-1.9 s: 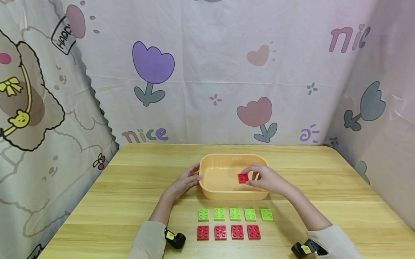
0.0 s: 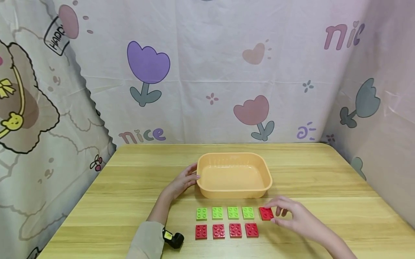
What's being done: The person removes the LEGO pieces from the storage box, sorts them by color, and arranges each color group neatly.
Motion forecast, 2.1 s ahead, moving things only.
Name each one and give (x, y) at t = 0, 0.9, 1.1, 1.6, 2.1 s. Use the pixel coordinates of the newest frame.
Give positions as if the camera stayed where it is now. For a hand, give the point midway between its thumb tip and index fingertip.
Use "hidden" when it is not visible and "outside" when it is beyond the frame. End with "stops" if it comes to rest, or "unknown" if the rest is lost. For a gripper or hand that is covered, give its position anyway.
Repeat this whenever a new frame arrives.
red square LEGO brick: (266, 214) (270, 226) (269, 229) stops
right hand: (265, 217) (268, 230) (267, 233) stops

